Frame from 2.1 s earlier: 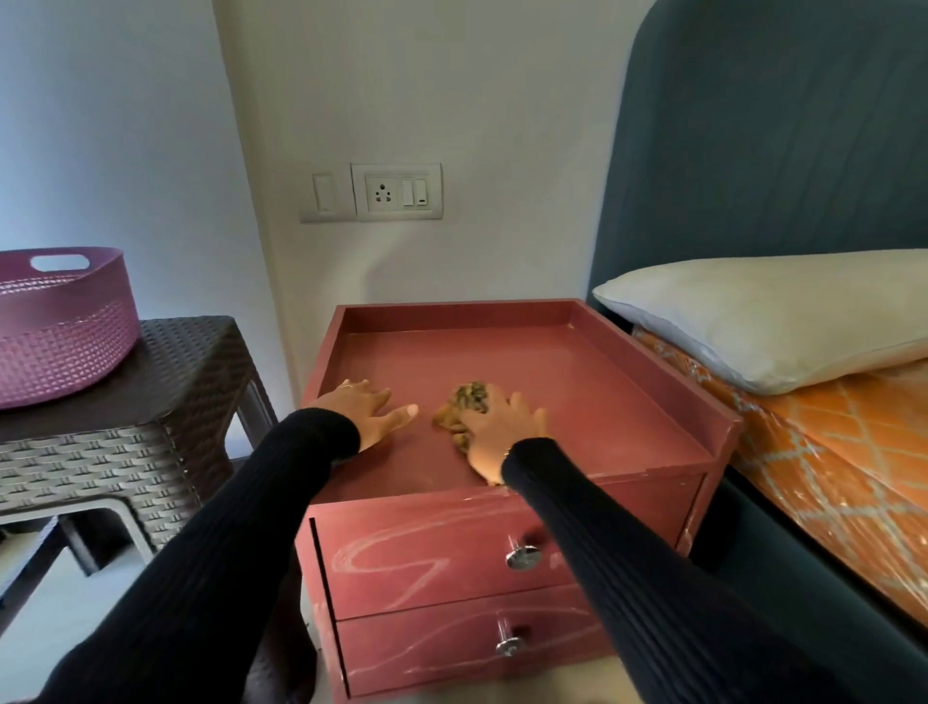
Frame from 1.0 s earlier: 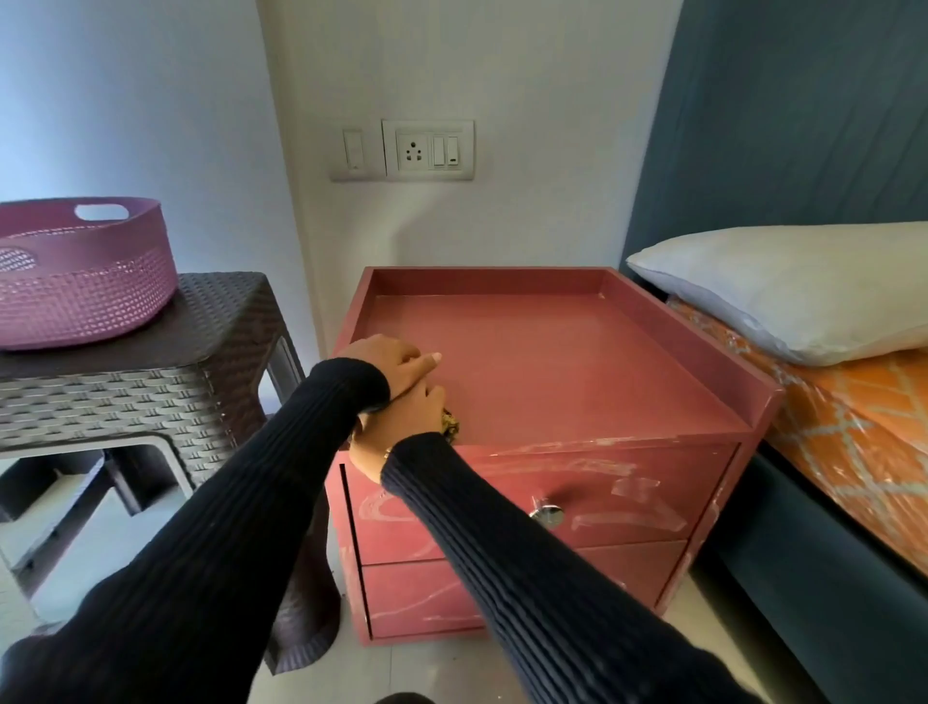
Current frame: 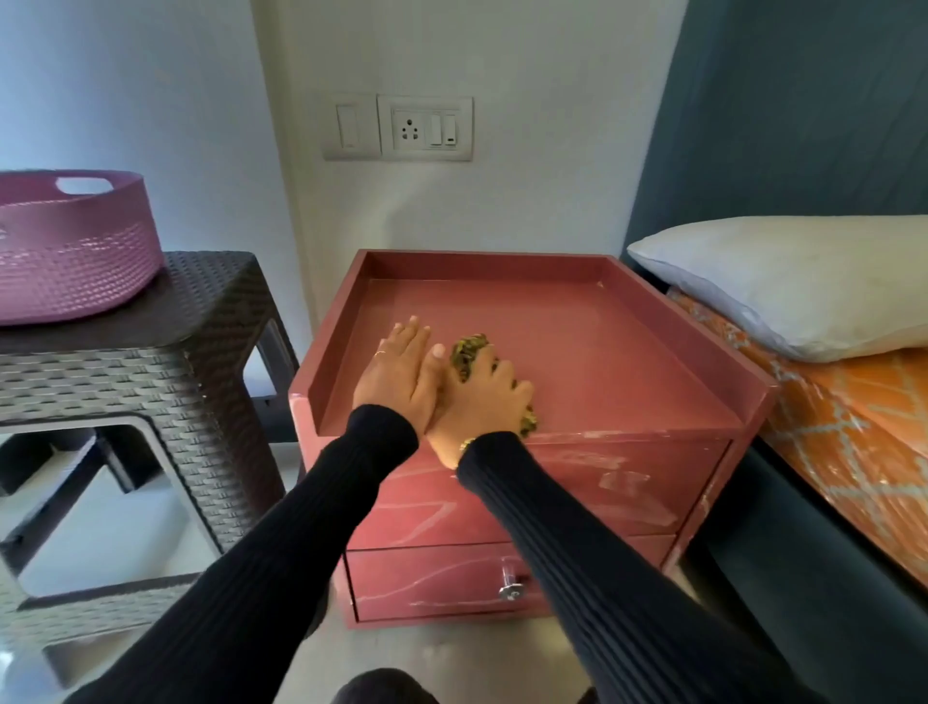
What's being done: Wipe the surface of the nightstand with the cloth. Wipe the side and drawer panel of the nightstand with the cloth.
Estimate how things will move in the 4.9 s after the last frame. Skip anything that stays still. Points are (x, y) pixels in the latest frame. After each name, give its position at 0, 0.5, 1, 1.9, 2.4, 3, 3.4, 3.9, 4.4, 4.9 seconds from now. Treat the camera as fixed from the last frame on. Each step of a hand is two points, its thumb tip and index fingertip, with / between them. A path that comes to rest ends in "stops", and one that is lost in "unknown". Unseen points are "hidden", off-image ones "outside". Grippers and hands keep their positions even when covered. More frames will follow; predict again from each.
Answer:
yellow and black striped cloth: (470, 357) (465, 378) (600, 378) (648, 373) (713, 392) (717, 476) (731, 419) (764, 428) (705, 500) (700, 503)
left hand: (440, 347)/(425, 325) (490, 412)/(449, 357) (458, 388)/(430, 347) (630, 439)/(612, 364) (678, 451)/(666, 367) (669, 464)/(678, 401) (695, 425)/(701, 379) (697, 440)/(705, 401) (705, 444)/(729, 402) (709, 448)/(729, 405)
right hand: (433, 387)/(450, 349) (454, 440)/(457, 389) (576, 447)/(589, 393) (638, 425)/(641, 380) (681, 435)/(702, 400) (693, 487)/(723, 465) (690, 463)/(725, 421) (715, 457)/(761, 434) (680, 534)/(702, 496) (674, 525)/(701, 495)

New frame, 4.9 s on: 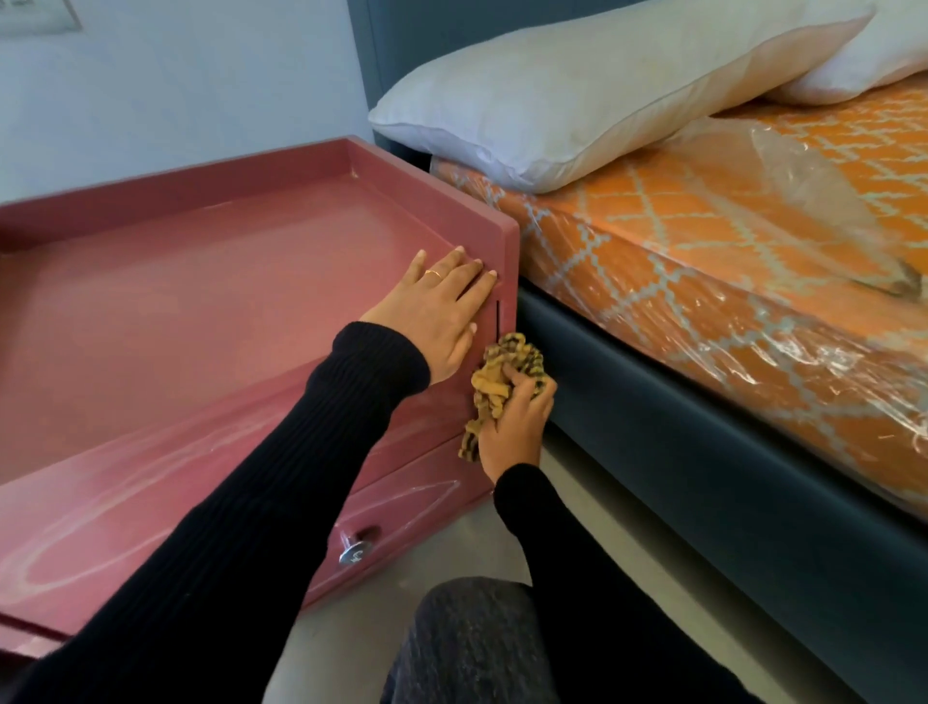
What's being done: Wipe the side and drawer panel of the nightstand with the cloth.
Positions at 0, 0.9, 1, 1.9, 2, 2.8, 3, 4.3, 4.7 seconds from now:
yellow and black striped cloth: (502, 377) (496, 433) (498, 467) (503, 455) (503, 462) (538, 416) (504, 346) (391, 391) (363, 392)
left hand: (474, 320)/(485, 265) (446, 383)/(444, 314) (448, 384)/(443, 312) (480, 384)/(448, 295) (485, 384)/(451, 296) (474, 381)/(446, 297) (418, 341)/(424, 298) (316, 331)/(318, 286) (311, 319)/(317, 277)
right hand: (483, 410)/(500, 369) (484, 461)/(501, 442) (491, 471)/(502, 458) (500, 462)/(516, 451) (502, 469)/(517, 461) (529, 428)/(556, 410) (496, 363)/(537, 324) (412, 409)/(410, 350) (365, 418)/(367, 342)

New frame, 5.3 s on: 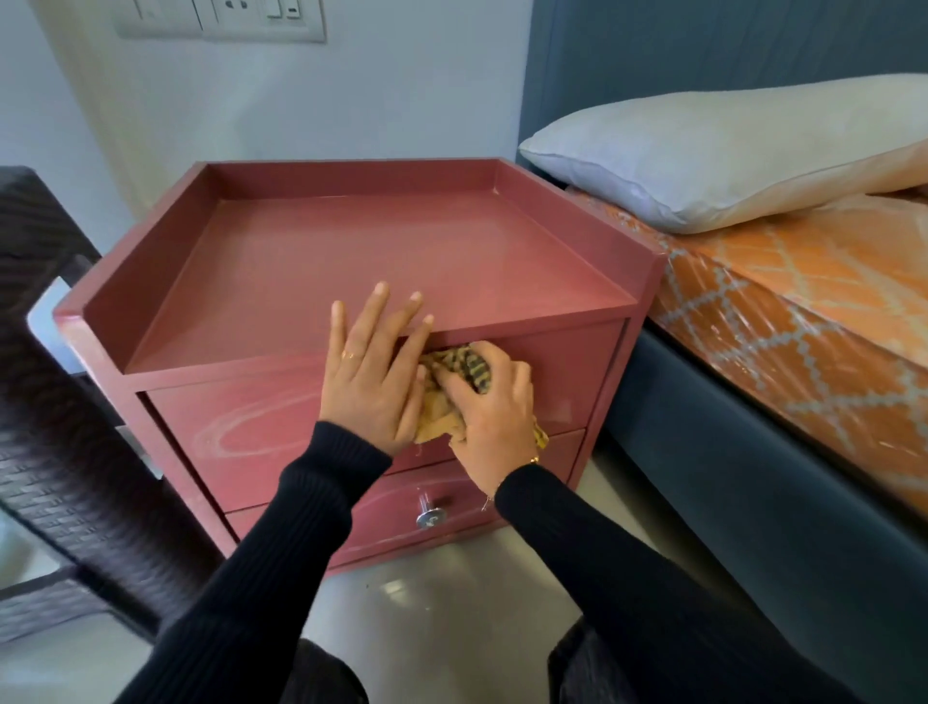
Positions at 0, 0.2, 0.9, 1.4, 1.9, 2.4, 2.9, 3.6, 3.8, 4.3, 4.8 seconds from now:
yellow and black striped cloth: (451, 386) (526, 372) (473, 382) (456, 403) (423, 432) (456, 454) (458, 447) (508, 461) (544, 399) (566, 398) (453, 418)
left hand: (411, 363)/(413, 318) (385, 416)/(373, 372) (399, 432)/(417, 402) (396, 416)/(417, 401) (386, 409)/(416, 408) (395, 426)/(427, 418) (419, 423)/(423, 404) (422, 424)/(421, 412) (417, 425)/(419, 415) stops
right hand: (463, 407)/(446, 368) (534, 398)/(538, 354) (474, 416)/(476, 365) (476, 430)/(461, 381) (427, 460)/(418, 427) (469, 469)/(452, 431) (473, 445)/(448, 416) (509, 466)/(495, 446) (550, 406)/(549, 385) (561, 428)/(578, 385) (465, 444)/(466, 405)

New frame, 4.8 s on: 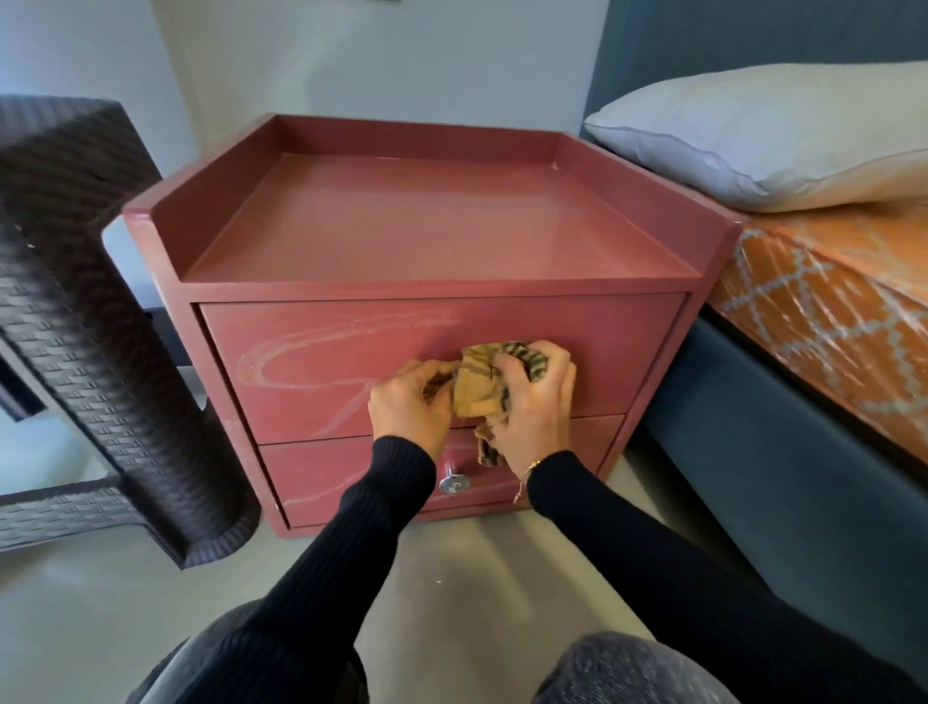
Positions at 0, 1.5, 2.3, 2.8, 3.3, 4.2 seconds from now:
yellow and black striped cloth: (489, 380) (421, 335) (325, 344) (297, 407) (396, 435) (302, 443)
left hand: (449, 380)/(455, 366) (422, 366)/(462, 328) (364, 382)/(367, 330) (316, 442)/(337, 380) (383, 482)/(441, 446) (287, 470)/(355, 447)
right hand: (498, 409)/(504, 368) (500, 273)/(492, 269) (474, 279)/(495, 270) (428, 277)/(447, 271) (433, 282)/(447, 271) (434, 288)/(447, 270)

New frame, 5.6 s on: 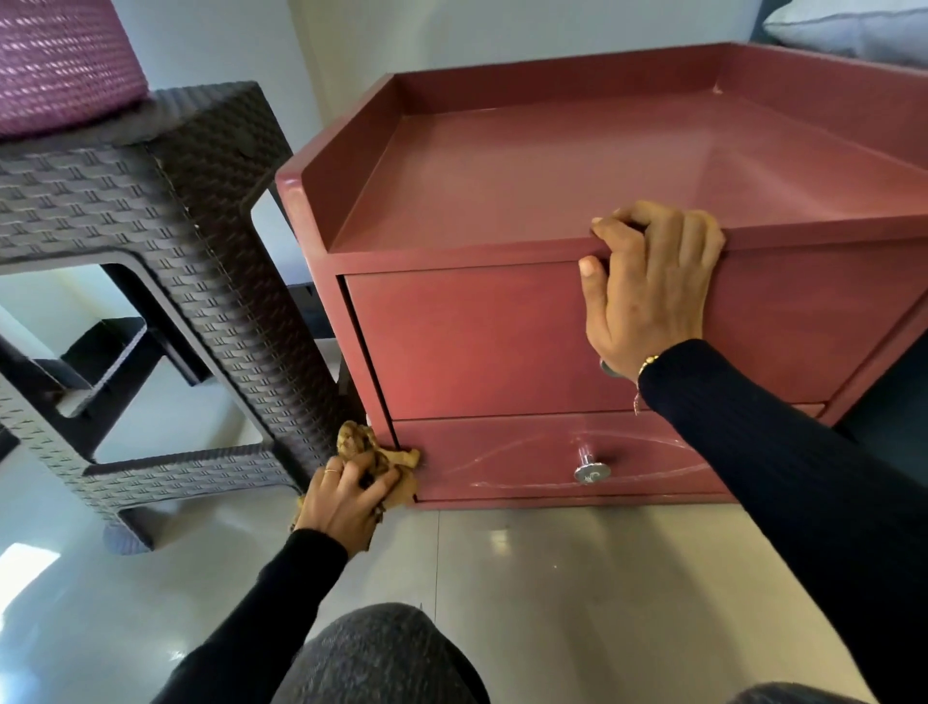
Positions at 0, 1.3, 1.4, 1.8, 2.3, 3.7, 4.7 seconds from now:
yellow and black striped cloth: (370, 457) (362, 472) (363, 464) (422, 495) (479, 489) (700, 447) (645, 493)
left hand: (380, 500)/(386, 464) (326, 449)/(353, 432) (343, 444)/(352, 424) (389, 372)/(367, 357) (400, 421)/(376, 391) (496, 468)/(516, 455) (576, 529)/(602, 455)
right hand: (595, 246)/(607, 219) (365, 522)/(361, 459) (383, 500)/(371, 457) (407, 498)/(407, 491) (455, 525)/(448, 507) (714, 451)/(677, 448) (634, 513)/(621, 514)

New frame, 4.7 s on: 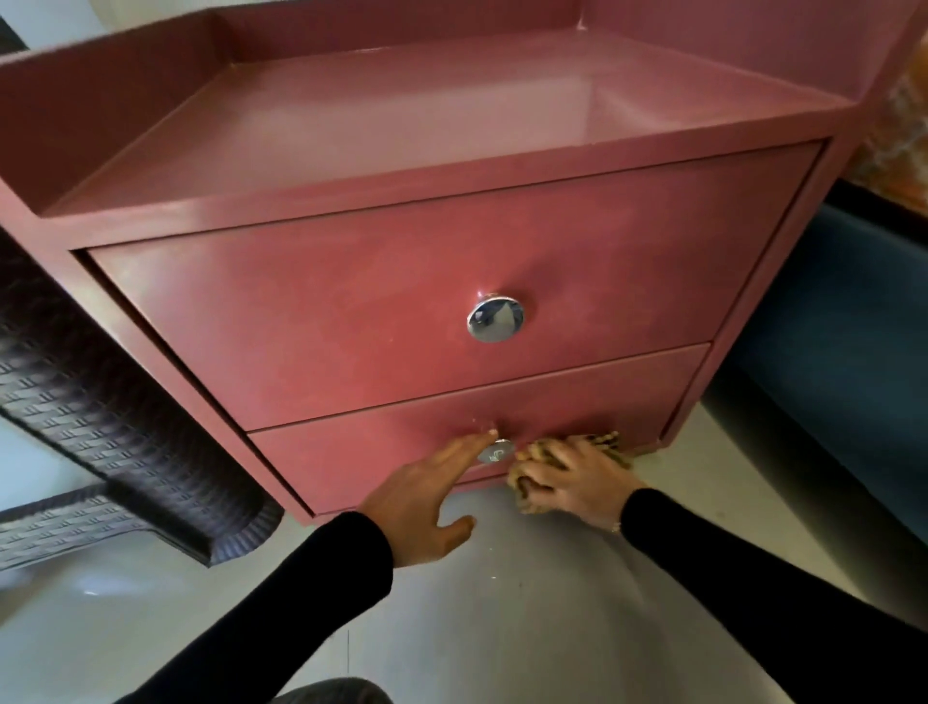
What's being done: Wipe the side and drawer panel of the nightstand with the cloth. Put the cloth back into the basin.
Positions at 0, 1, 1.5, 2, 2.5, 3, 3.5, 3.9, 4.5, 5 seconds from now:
yellow and black striped cloth: (558, 460) (646, 406) (466, 495) (441, 475) (474, 459) (484, 460) (456, 486) (479, 453) hidden hidden
left hand: (479, 517)/(501, 430) (442, 500)/(463, 443) (349, 498)/(378, 467) (348, 487)/(377, 465) (390, 480)/(411, 461) (388, 482)/(414, 453) (462, 439)/(471, 447) (484, 426)/(495, 413) unknown
right hand: (548, 484)/(537, 486) (656, 421)/(649, 392) (463, 474)/(496, 455) (451, 485)/(426, 473) (489, 472)/(464, 464) (506, 470)/(474, 449) (470, 490)/(448, 448) (494, 435)/(467, 397) unknown

